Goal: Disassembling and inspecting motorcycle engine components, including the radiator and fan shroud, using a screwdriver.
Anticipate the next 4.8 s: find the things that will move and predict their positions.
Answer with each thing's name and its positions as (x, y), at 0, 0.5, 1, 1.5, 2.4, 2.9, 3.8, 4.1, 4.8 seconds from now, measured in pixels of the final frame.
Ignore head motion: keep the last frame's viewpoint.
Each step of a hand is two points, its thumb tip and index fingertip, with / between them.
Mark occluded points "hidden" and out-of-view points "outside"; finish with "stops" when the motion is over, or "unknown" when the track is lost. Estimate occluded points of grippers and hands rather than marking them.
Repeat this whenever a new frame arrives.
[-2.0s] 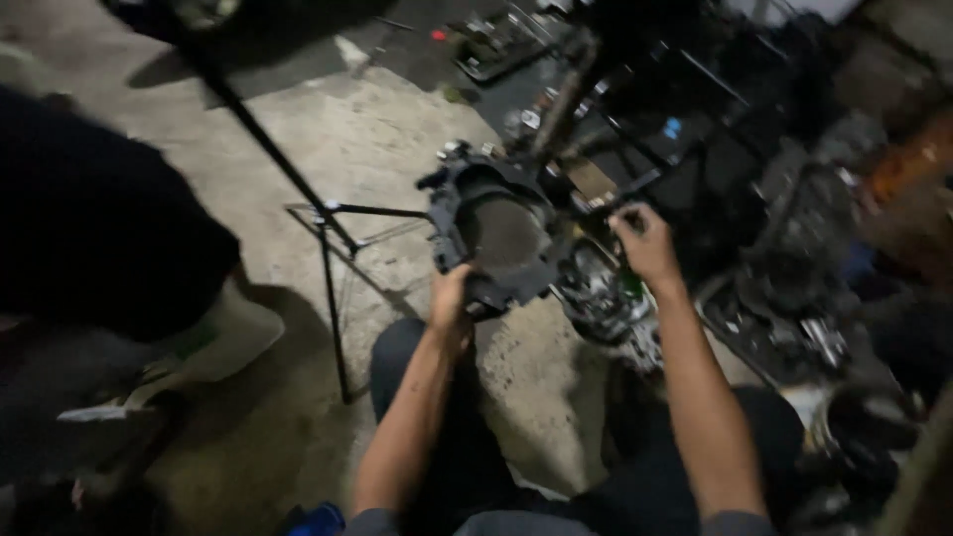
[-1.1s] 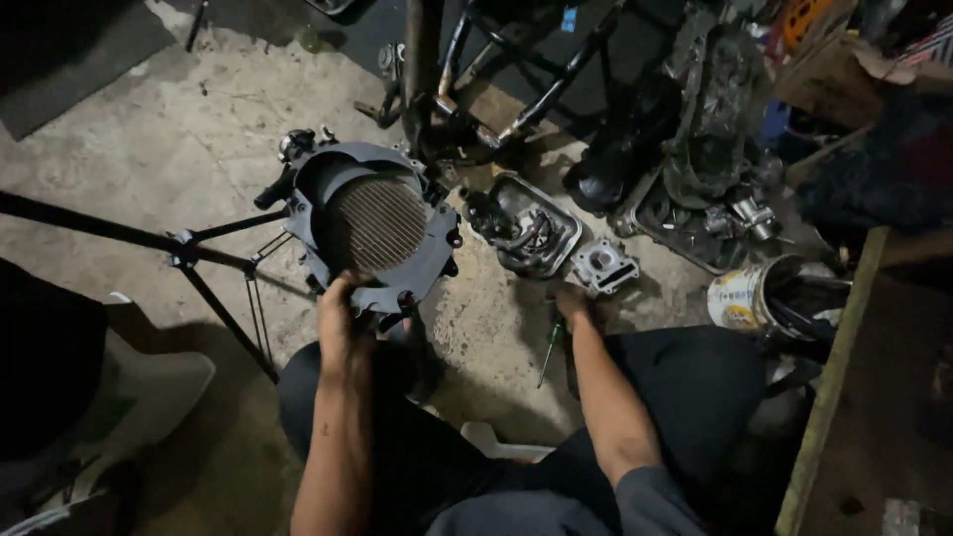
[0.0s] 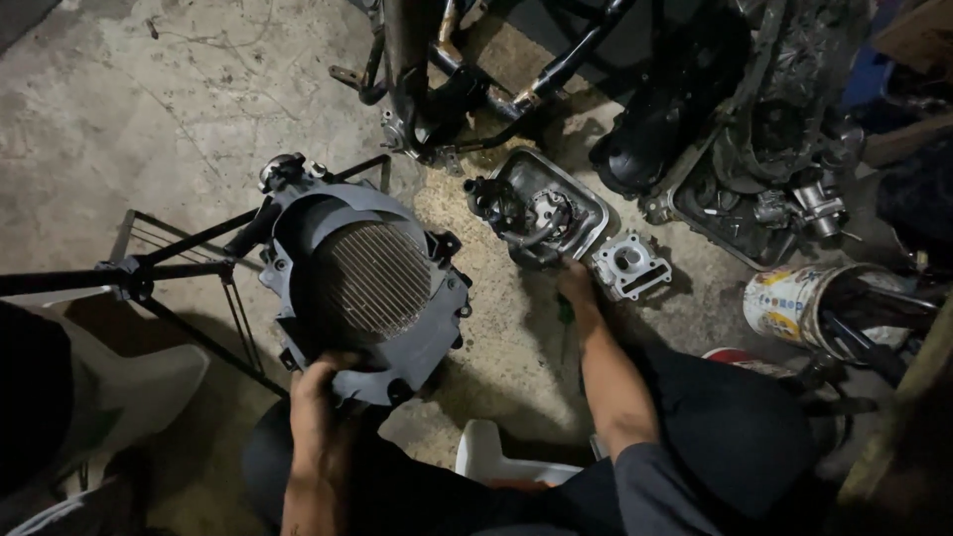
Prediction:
radiator with black fan shroud: (368, 280) (381, 270) (436, 241) (471, 257) (532, 194) (625, 179) (635, 191) (630, 196) (606, 210)
curved black plastic shroud piece: (372, 383) (389, 371) (424, 348) (439, 368) (401, 396) (455, 316) (504, 306) (509, 297) (521, 311)
green-handled screwdriver: (566, 316) (580, 322) (620, 331) (614, 363) (629, 322) (668, 338) (685, 350) (680, 350) (678, 360)
left hand: (342, 364)/(340, 360) (361, 346)/(366, 341) (406, 309)/(393, 277) (425, 323)/(416, 281) (363, 277)/(353, 263) (437, 248)/(419, 235) (494, 290)/(475, 285) (493, 285)/(481, 285) (457, 216)/(453, 213)
right hand: (548, 267)/(550, 260) (570, 243)/(570, 250) (523, 247)/(518, 207) (536, 287)/(543, 244) (617, 233)/(633, 219) (687, 217)/(702, 195) (709, 253)/(719, 236) (703, 262)/(716, 246) (664, 254)/(680, 224)

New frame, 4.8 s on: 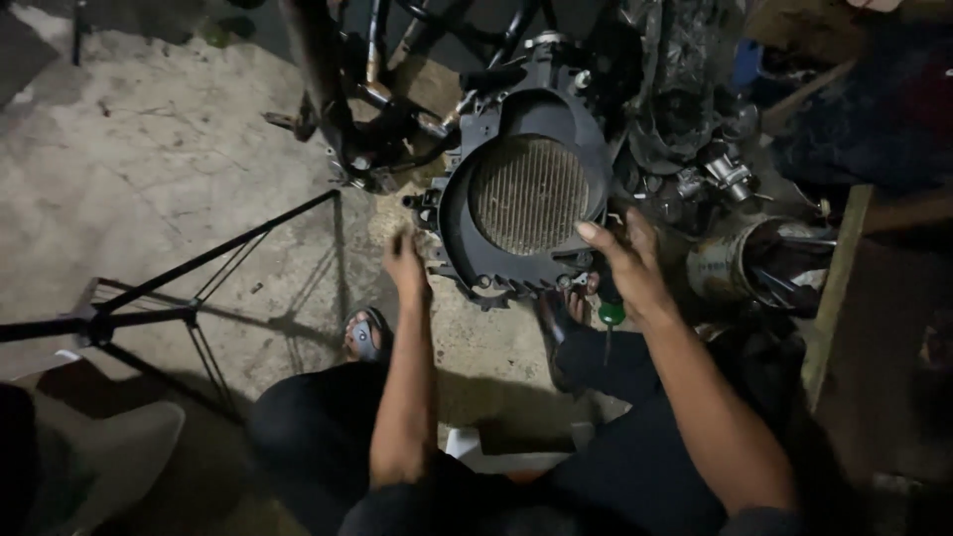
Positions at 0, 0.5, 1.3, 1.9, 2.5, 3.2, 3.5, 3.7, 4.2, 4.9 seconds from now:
radiator with black fan shroud: (526, 191) (472, 220) (432, 204) (447, 242) (506, 221) (745, 294) (837, 338) (900, 396) (815, 441) (715, 340)
green-handled screwdriver: (610, 310) (585, 321) (566, 284) hidden hidden hidden hidden hidden hidden hidden
left hand: (411, 227)/(408, 226) (393, 239)/(360, 195) (405, 288)/(378, 256) (429, 314)/(383, 250) (497, 298)/(452, 243) (683, 366)/(648, 296) (757, 451)/(739, 355) (769, 476)/(769, 370) (791, 395)/(789, 310) (664, 287)/(656, 248)
right hand: (578, 218)/(592, 193) (534, 237)/(542, 202) (533, 223)/(533, 197) (533, 154)/(533, 160) (500, 266)/(517, 242) (647, 370)/(723, 300) (741, 432)/(815, 359) (785, 465)/(840, 412) outside/(894, 426) (799, 474)/(832, 387)

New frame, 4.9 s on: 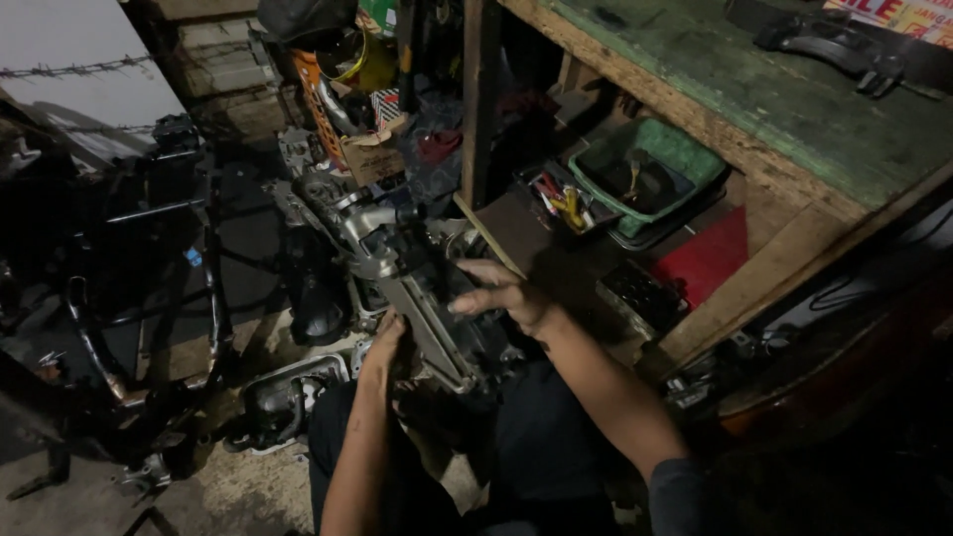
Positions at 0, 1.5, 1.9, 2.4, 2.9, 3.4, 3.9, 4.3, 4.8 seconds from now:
radiator with black fan shroud: (435, 305) (179, 425) (170, 430) (153, 429) (159, 426) (160, 428) (152, 442) (130, 454) (144, 452)
left hand: (407, 313)/(398, 303) (142, 445)/(119, 466) (111, 476)/(96, 491) (100, 508)/(72, 513) (122, 498)/(63, 516) (84, 505)/(76, 508) (43, 529)/(66, 509) (33, 527)/(43, 513) (27, 532)/(37, 520)
right hand: (460, 304)/(453, 264) (239, 380)/(265, 362) (223, 386)/(222, 375) (190, 392)/(178, 379) (195, 391)/(187, 380) (212, 384)/(201, 376) (213, 382)/(258, 384) (184, 401)/(220, 418) (215, 392)/(220, 395)

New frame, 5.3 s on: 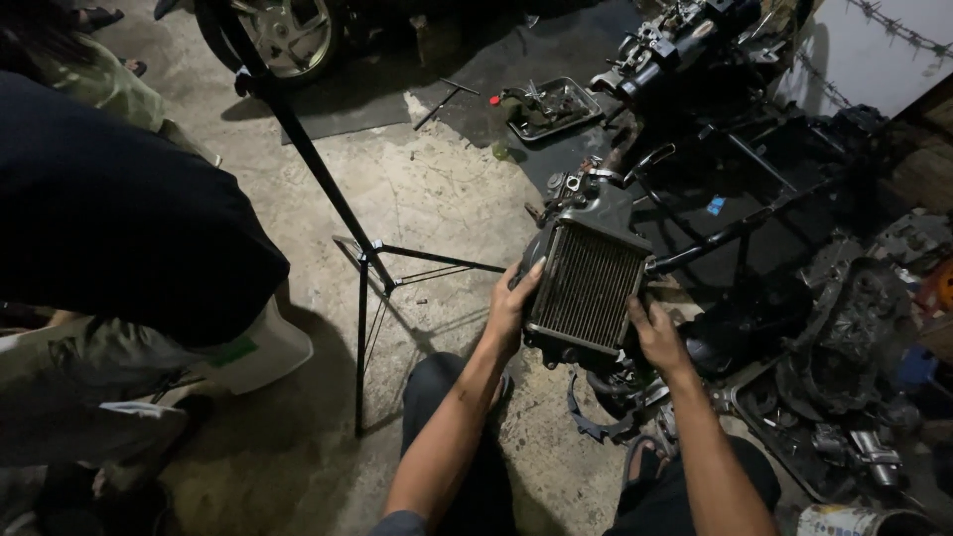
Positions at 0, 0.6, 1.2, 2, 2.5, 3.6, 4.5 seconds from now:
radiator with black fan shroud: (588, 281) (592, 282) (589, 282) (593, 284) (593, 282) (604, 293) (583, 327)
left hand: (549, 261)/(545, 254) (551, 263)/(545, 254) (550, 263)/(543, 259) (554, 266)/(546, 257) (546, 267)/(546, 256) (515, 273)/(543, 256) (571, 302)/(555, 277)
right hand: (636, 304)/(632, 295) (638, 307)/(635, 294) (637, 301)/(631, 290) (640, 304)/(647, 301) (637, 302)/(632, 291) (670, 311)/(665, 301) (649, 331)/(658, 319)

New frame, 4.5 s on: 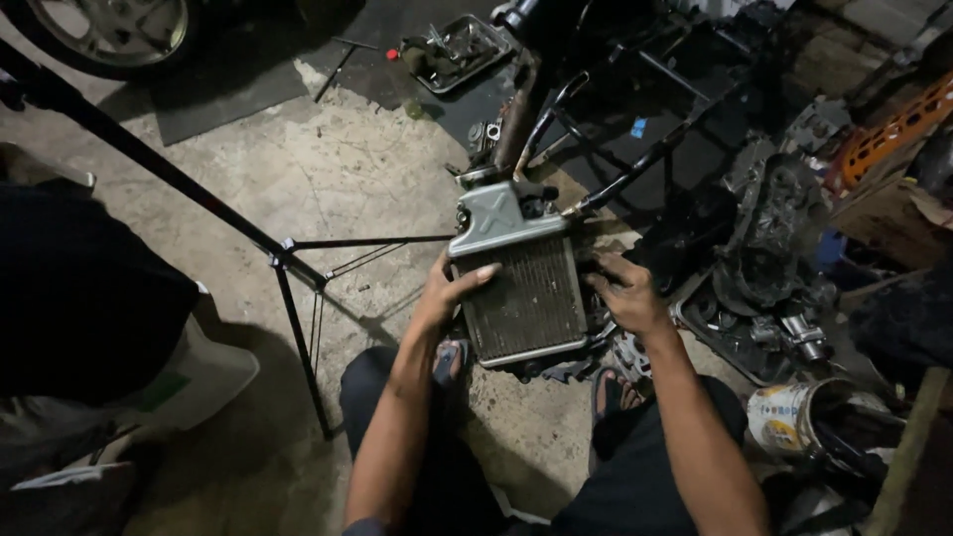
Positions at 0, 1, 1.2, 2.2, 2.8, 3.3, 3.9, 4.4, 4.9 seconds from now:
radiator with black fan shroud: (520, 290) (499, 260) (497, 261) (463, 240) (460, 237) (461, 234) (485, 237) (504, 238) (509, 244)
green-handled screwdriver: hidden hidden hidden (622, 296) (628, 312) (626, 237) (593, 255) (609, 252) (636, 257)
left hand: (497, 272)/(480, 246) (447, 239)/(457, 242) (439, 241)/(450, 244) (420, 234)/(431, 239) (409, 243)/(417, 246) (428, 237)/(429, 242) (456, 258)/(436, 257) (468, 255)/(455, 240) (484, 247)/(496, 238)
right hand: (587, 278)/(593, 265) (599, 250)/(582, 249) (605, 252)/(588, 252) (616, 282)/(631, 233) (675, 243)/(662, 243) (606, 258)/(611, 256) (557, 257)/(566, 255) (574, 268)/(586, 254) (587, 270)/(598, 256)

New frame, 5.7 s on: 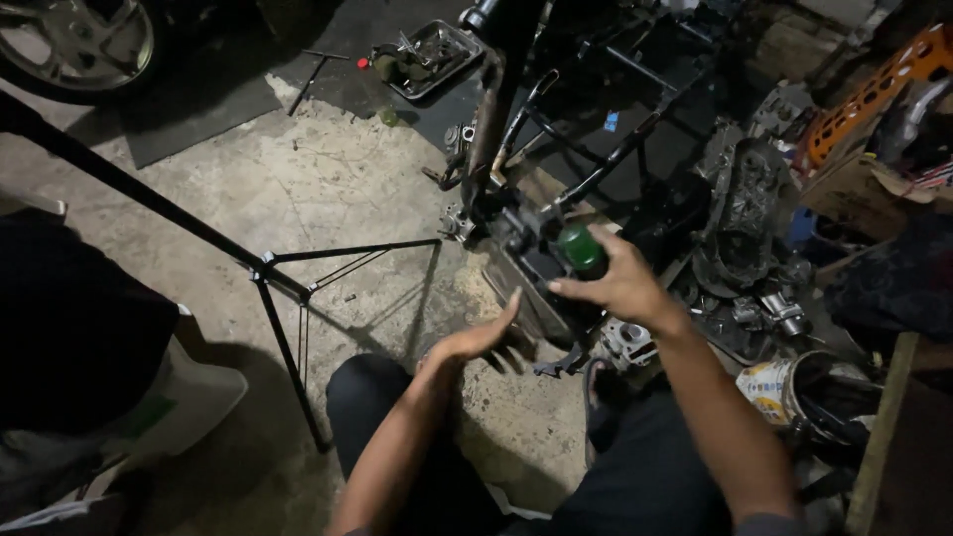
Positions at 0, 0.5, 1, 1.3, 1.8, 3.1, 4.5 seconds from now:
radiator with black fan shroud: (533, 283) (537, 302) (534, 328) (511, 285) (507, 293) (501, 360) (496, 353)
green-handled screwdriver: (579, 247) (585, 271) (579, 215) (612, 222) (580, 253) (543, 328) (526, 345)
left hand: (518, 299)/(517, 315) (538, 336)/(520, 262) (516, 313)/(491, 284) (499, 277)/(468, 277) (501, 307)/(479, 280) (500, 367)/(488, 322) (496, 340)/(484, 310)
right hand: (543, 294)/(558, 246) (571, 330)/(554, 293) (555, 263)/(548, 228) (580, 247)/(596, 228) (565, 261)/(569, 253) (522, 332)/(531, 334) (522, 356)/(529, 340)

